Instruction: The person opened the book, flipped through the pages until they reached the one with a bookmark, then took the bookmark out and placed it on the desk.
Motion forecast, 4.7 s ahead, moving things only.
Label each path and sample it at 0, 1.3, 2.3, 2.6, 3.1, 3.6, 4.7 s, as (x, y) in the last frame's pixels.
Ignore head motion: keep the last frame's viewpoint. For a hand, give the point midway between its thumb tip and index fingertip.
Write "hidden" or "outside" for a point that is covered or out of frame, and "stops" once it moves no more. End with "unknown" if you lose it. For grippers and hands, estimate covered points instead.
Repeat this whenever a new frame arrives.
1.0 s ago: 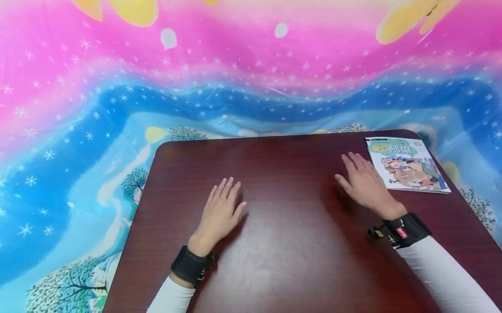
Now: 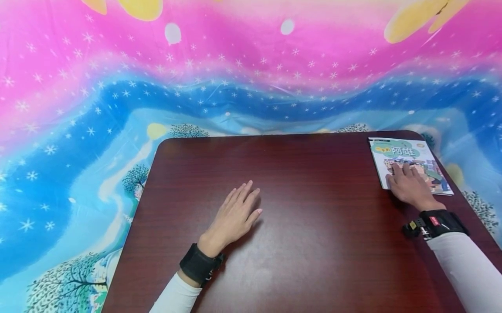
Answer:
illustrated children's book: (410, 164) (353, 170) (317, 179) (317, 179) (314, 179) stops
left hand: (262, 200) (276, 198) unknown
right hand: (395, 170) (337, 180) (303, 194) (307, 193) (338, 182) (341, 181) (324, 174)

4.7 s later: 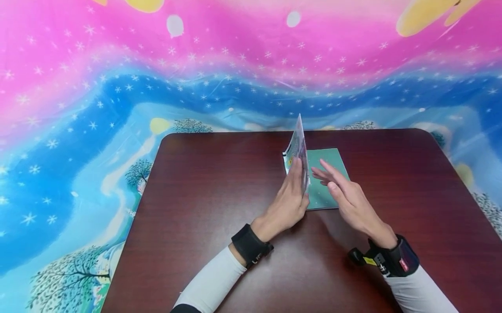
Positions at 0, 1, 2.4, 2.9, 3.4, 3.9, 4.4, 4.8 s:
illustrated children's book: (314, 178) (292, 178) stops
left hand: (305, 179) (270, 193) (272, 199) (286, 199) unknown
right hand: (329, 173) (325, 197) (328, 197) (342, 193) (345, 192) (343, 183) (346, 166) (333, 182)

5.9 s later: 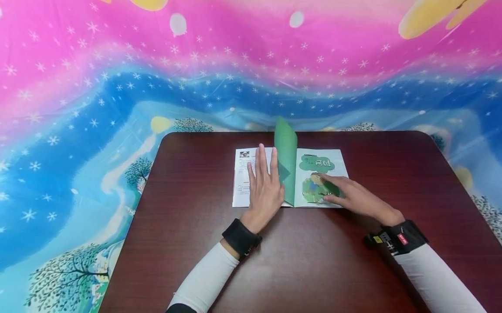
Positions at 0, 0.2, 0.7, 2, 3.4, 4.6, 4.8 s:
left hand: (280, 168) (278, 166) (283, 178) (300, 193) (300, 180) (283, 168) (286, 175)
right hand: (327, 188) (333, 191) (343, 191) (341, 187) (339, 181) (340, 191) (340, 191)

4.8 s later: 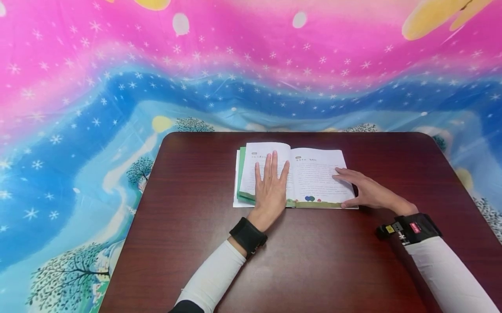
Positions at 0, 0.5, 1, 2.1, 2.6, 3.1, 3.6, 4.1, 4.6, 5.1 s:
left hand: (287, 176) (292, 189) (302, 191) (309, 194) (307, 190) (303, 178) (279, 164) (276, 175) (278, 184) (280, 189)
right hand: (341, 192) (341, 191) (340, 190) (341, 180) (345, 171) (345, 175) (341, 179) (342, 180) (341, 184) (344, 191)

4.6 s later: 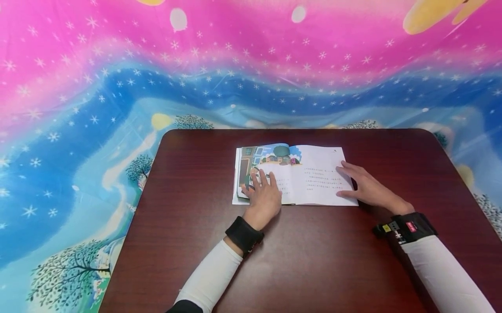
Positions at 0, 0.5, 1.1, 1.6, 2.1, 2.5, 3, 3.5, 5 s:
left hand: (278, 182) (280, 187) (285, 186) (298, 189) (305, 189) (300, 185) (286, 178) (269, 169) unknown
right hand: (341, 182) (344, 188) (345, 189) (341, 183) (337, 175) (338, 174) (339, 177) (339, 178) (336, 165)

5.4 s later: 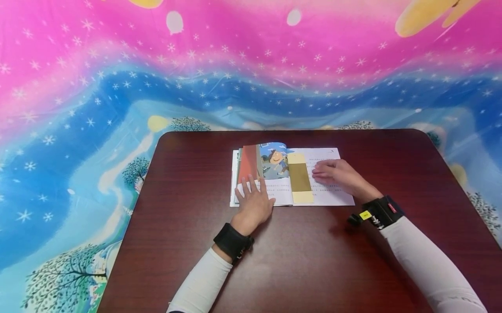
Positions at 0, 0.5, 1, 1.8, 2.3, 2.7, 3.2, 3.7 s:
gold and cream bookmark: (300, 177) (299, 177) (299, 176) (303, 175) (337, 166) (359, 167) (366, 174) (362, 174)
right hand: (320, 168) (311, 168) (306, 168) (309, 170) (343, 161) (365, 163) (370, 169) (374, 167)

